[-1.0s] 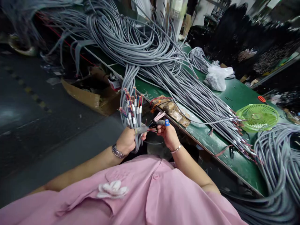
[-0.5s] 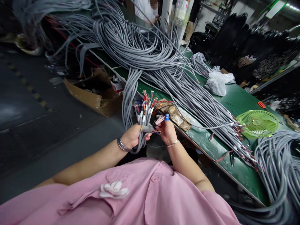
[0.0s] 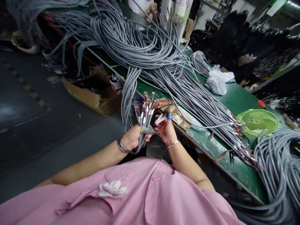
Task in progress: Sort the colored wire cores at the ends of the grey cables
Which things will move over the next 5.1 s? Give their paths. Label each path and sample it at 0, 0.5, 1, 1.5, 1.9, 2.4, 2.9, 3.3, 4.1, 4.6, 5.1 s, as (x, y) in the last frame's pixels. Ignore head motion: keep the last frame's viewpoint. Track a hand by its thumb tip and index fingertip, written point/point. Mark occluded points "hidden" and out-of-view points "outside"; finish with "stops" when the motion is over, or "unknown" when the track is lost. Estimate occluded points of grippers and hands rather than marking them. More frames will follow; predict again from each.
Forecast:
bundle of grey cables: (143, 122) (140, 124) (143, 123) (138, 124) (140, 123) (141, 124) (137, 125) (139, 124) (140, 124) (139, 130) (143, 134)
left hand: (153, 131)/(151, 131) (150, 131)/(149, 132) (152, 130)/(151, 130) (149, 132)/(148, 133) (152, 130)/(150, 129) (152, 130)/(151, 130) (149, 130)/(148, 130) (151, 128)/(148, 129) (151, 129)/(150, 130) (151, 136)/(150, 137) (153, 143)/(152, 144)
right hand: (169, 114)/(160, 119) (166, 117)/(159, 120) (166, 115)/(159, 118) (162, 119)/(159, 120) (167, 117)/(162, 122) (168, 114)/(160, 118) (165, 118)/(160, 121) (167, 115)/(159, 117) (167, 115)/(159, 117) (156, 130)/(156, 133) (150, 136)/(154, 138)

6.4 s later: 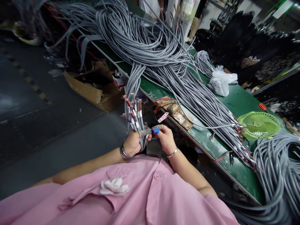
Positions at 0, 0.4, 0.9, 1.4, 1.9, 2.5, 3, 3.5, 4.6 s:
bundle of grey cables: (138, 124) (140, 125) (140, 125) (137, 124) (138, 124) (139, 126) (140, 126) (141, 122) (147, 119)
right hand: (154, 129)/(154, 129) (158, 123)/(158, 128) (153, 128)/(153, 130) (153, 129)/(155, 131) (158, 129)/(157, 130) (154, 127)/(159, 125) (157, 129)/(159, 126) (170, 119)/(164, 123) (171, 114)/(162, 117)

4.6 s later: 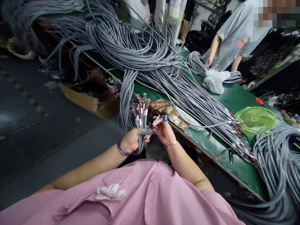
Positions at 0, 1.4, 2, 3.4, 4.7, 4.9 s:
bundle of grey cables: (141, 123) (135, 126) (137, 125) (135, 126) (138, 131) (139, 131)
left hand: (150, 132)/(149, 132) (148, 133)/(147, 135) (150, 131)/(149, 131) (148, 131)/(147, 132) (150, 138)/(149, 137) (151, 140)/(149, 139)
right hand: (165, 116)/(157, 121) (163, 118)/(156, 121) (162, 115)/(157, 120) (166, 117)/(157, 122) (151, 136)/(152, 135) (147, 134)/(150, 135)

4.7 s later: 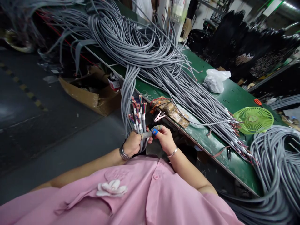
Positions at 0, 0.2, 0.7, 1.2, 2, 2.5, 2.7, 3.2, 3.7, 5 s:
bundle of grey cables: (140, 126) (141, 126) (134, 124) (132, 124) (142, 117) (144, 119) (144, 120) (141, 121) (141, 119) (137, 120)
left hand: (152, 134)/(150, 132) (152, 135)/(150, 134) (147, 130)/(147, 131) (146, 129)/(145, 129) (152, 126)/(151, 125) (153, 127)/(152, 127) (153, 127)/(152, 127) (150, 129)/(149, 129) (151, 126)/(150, 126) (146, 129)/(147, 128)
right hand: (152, 131)/(153, 131) (149, 129)/(151, 130) (149, 127)/(151, 128) (150, 129)/(152, 129) (166, 115)/(160, 119) (165, 112)/(159, 116) (165, 112)/(159, 116) (166, 113)/(158, 118) (163, 113)/(159, 118) (162, 116)/(156, 119)

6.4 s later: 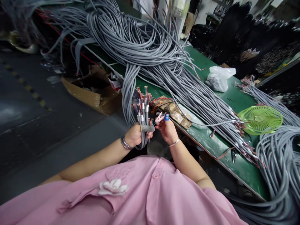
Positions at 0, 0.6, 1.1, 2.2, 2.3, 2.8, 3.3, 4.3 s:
bundle of grey cables: (143, 120) (144, 121) (137, 123) (135, 125) (135, 125) (135, 126) (137, 121) (135, 125)
left hand: (152, 128)/(152, 127) (153, 129)/(152, 129) (150, 129)/(148, 128) (150, 130)/(148, 130) (150, 131)/(149, 131) (149, 135)/(150, 131) (150, 128)/(150, 124) (148, 130)/(149, 128)
right hand: (166, 115)/(159, 119) (169, 114)/(159, 117) (166, 115)/(159, 118) (155, 129)/(155, 128) (154, 129)/(154, 129) (155, 127)/(155, 130) (166, 114)/(158, 117) (166, 125)/(160, 127)

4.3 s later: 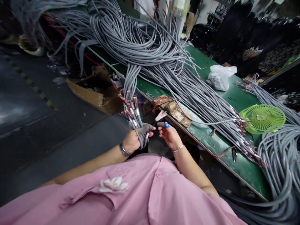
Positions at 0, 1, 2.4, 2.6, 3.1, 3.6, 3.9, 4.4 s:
bundle of grey cables: (136, 122) (145, 124) (144, 126) (141, 129) (122, 121) (132, 118) (137, 121) (125, 123)
single grey cable: hidden hidden hidden hidden (147, 139) (139, 148) (140, 147) (146, 135)
left hand: (148, 128)/(149, 126) (155, 137)/(151, 137) (152, 141)/(154, 130) (148, 141)/(150, 135) (131, 125)/(134, 121) (143, 123)/(144, 125) (150, 135)/(150, 128) (137, 129)/(134, 132)
right hand: (166, 123)/(160, 125) (142, 134)/(148, 130) (148, 136)/(149, 119) (148, 138)/(146, 129) (147, 143)/(146, 143) (139, 155)/(140, 156) (138, 154)/(138, 155) (145, 139)/(145, 137)

